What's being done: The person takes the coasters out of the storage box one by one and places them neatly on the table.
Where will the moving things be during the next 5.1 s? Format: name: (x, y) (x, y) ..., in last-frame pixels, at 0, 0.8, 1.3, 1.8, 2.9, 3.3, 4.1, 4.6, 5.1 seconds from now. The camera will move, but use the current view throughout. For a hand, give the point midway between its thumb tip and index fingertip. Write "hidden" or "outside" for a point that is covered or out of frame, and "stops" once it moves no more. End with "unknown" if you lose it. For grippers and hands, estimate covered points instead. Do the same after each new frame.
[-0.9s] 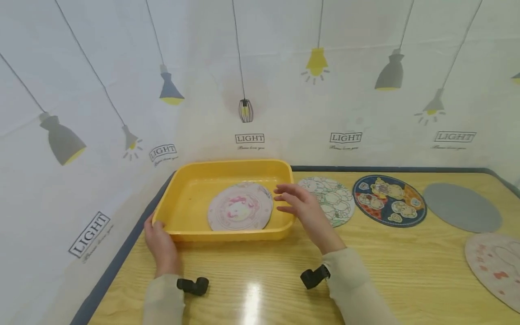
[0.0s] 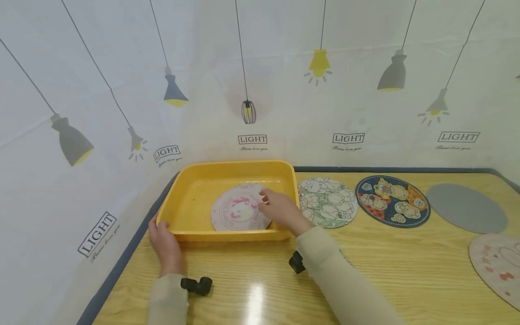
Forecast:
pink cartoon girl coaster: (242, 209) (243, 209) (243, 208) (241, 208) (240, 205) (241, 201) (247, 193) (249, 187) (255, 180)
right hand: (260, 196) (264, 209) (262, 201) (263, 195) (259, 196) (258, 191) (269, 184) (274, 180) (284, 178)

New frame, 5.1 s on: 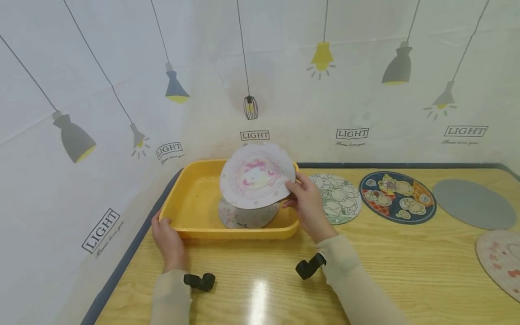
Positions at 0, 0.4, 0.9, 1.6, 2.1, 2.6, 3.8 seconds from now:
pink cartoon girl coaster: (257, 177) (264, 186) (274, 196) (288, 204) (291, 206) (302, 211) (345, 224)
right hand: (286, 174) (294, 182) (303, 192) (318, 198) (321, 202) (332, 208) (373, 217)

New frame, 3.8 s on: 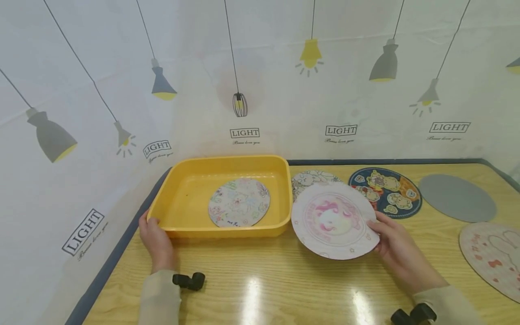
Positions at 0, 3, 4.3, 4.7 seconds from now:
pink cartoon girl coaster: (335, 220) (419, 253) stops
right hand: (362, 212) (442, 233) (449, 242) unknown

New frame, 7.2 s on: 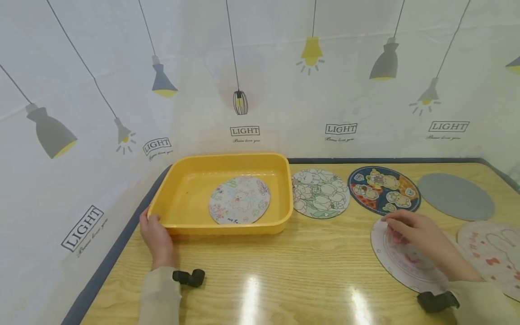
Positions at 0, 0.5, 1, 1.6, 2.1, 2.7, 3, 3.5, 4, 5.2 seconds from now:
right hand: (379, 215) (382, 212) (392, 205) (358, 203) (334, 200) (302, 193) (287, 197) (269, 198) (257, 188) (254, 197)

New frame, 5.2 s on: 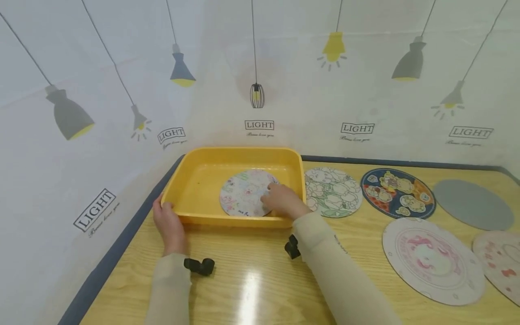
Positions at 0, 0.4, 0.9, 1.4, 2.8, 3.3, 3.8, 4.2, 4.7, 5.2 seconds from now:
pastel bear doodle coaster: (249, 193) (248, 193) (246, 192) (245, 192) (255, 180) (280, 190) (303, 204) (317, 214) (333, 232) (342, 247)
right hand: (265, 192) (267, 180) (265, 184) (264, 183) (282, 174) (310, 185) (333, 199) (345, 206) (359, 216) (364, 224)

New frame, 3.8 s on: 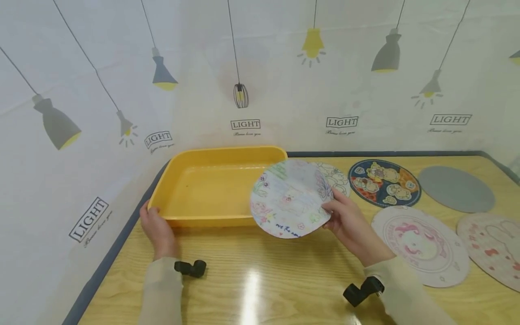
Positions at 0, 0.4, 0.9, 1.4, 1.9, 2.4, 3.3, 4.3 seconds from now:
pastel bear doodle coaster: (291, 199) (305, 207) (321, 225) (331, 239) (334, 244) (332, 247) stops
right hand: (319, 192) (332, 198) (346, 208) (351, 215) (353, 217) (352, 221) (355, 227) (361, 233)

